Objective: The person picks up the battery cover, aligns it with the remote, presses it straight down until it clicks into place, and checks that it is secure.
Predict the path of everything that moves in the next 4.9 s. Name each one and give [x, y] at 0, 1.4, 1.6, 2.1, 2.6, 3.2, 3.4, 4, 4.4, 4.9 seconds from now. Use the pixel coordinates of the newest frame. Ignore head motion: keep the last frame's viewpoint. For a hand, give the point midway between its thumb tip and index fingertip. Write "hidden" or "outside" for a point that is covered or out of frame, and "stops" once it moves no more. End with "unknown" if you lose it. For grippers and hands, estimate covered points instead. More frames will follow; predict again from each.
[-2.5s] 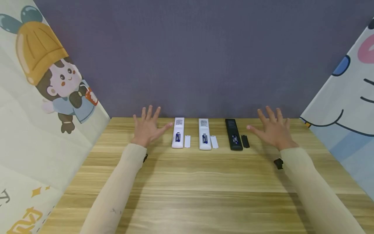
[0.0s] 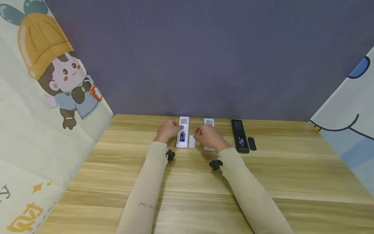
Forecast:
white battery cover: [192, 142] [192, 142] [192, 142] [191, 140] [192, 140] [191, 140] [191, 140] [191, 138] [191, 135] [189, 131]
right hand: [195, 137] [193, 139] [193, 140] [193, 139] [192, 139] [192, 136] [192, 135] [193, 132] [193, 129] [193, 125]

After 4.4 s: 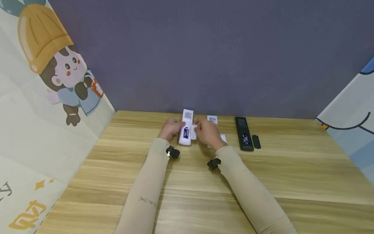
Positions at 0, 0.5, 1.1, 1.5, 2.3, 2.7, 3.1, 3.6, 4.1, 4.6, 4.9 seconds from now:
white battery cover: [193, 133] [192, 129] [190, 126] [189, 126] [188, 128] [187, 129] [187, 129] [187, 130] [186, 132] stops
right hand: [196, 127] [195, 122] [194, 119] [194, 119] [192, 121] [191, 122] [190, 123] [190, 123] [190, 125] stops

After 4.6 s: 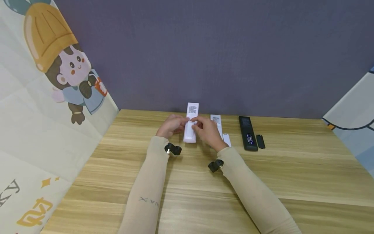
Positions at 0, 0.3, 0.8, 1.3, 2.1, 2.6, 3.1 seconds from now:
white remote control: [191, 123] [191, 122] [191, 122] [191, 121] [192, 120] [190, 126] [187, 132]
white battery cover: [190, 129] [191, 129] [191, 129] [191, 128] [191, 128] [189, 133] [185, 140]
left hand: [191, 121] [191, 121] [191, 121] [191, 120] [192, 119] [191, 123] [187, 132]
right hand: [193, 124] [193, 124] [194, 124] [194, 123] [195, 121] [194, 126] [191, 133]

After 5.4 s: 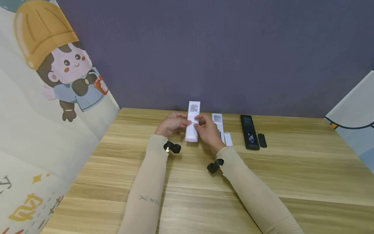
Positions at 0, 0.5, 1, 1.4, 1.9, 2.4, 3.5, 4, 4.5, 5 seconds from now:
white remote control: [193, 121] [193, 121] [191, 125] [184, 133] [182, 131] [182, 131] [181, 133] [181, 134] stops
white battery cover: [192, 129] [192, 130] [190, 134] [184, 141] [182, 139] [181, 139] [181, 141] [180, 141] stops
left hand: [192, 121] [193, 121] [191, 125] [187, 131] [185, 129] [184, 127] [183, 129] [182, 129] stops
right hand: [196, 122] [196, 122] [195, 125] [191, 133] [188, 130] [188, 131] [186, 135] [185, 136] [184, 137] [184, 138]

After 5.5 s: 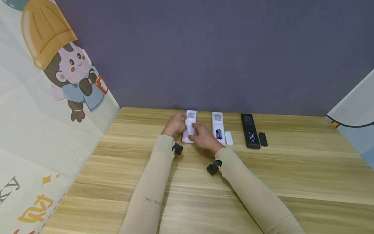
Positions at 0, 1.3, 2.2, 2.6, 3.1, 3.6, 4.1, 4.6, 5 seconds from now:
left hand: [186, 123] [185, 123] [188, 121] [197, 109] [206, 106] [214, 114] [219, 123] stops
right hand: [192, 130] [191, 130] [194, 129] [206, 121] [227, 117] [234, 122] [231, 131] [229, 135] [229, 136]

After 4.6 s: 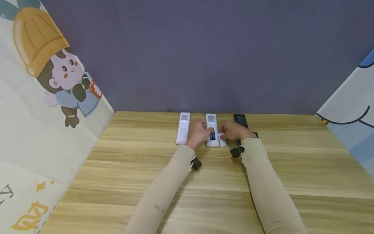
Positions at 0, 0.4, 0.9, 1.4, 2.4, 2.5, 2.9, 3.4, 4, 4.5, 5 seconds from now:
white battery cover: [223, 139] [222, 139] [222, 139] [222, 139] [222, 140] [221, 140] [222, 139] [224, 136] [226, 130] [224, 128] [221, 127]
right hand: [222, 136] [222, 136] [222, 137] [222, 136] [223, 135] [223, 135] [223, 135] [225, 130] [228, 124] [226, 121] [224, 119]

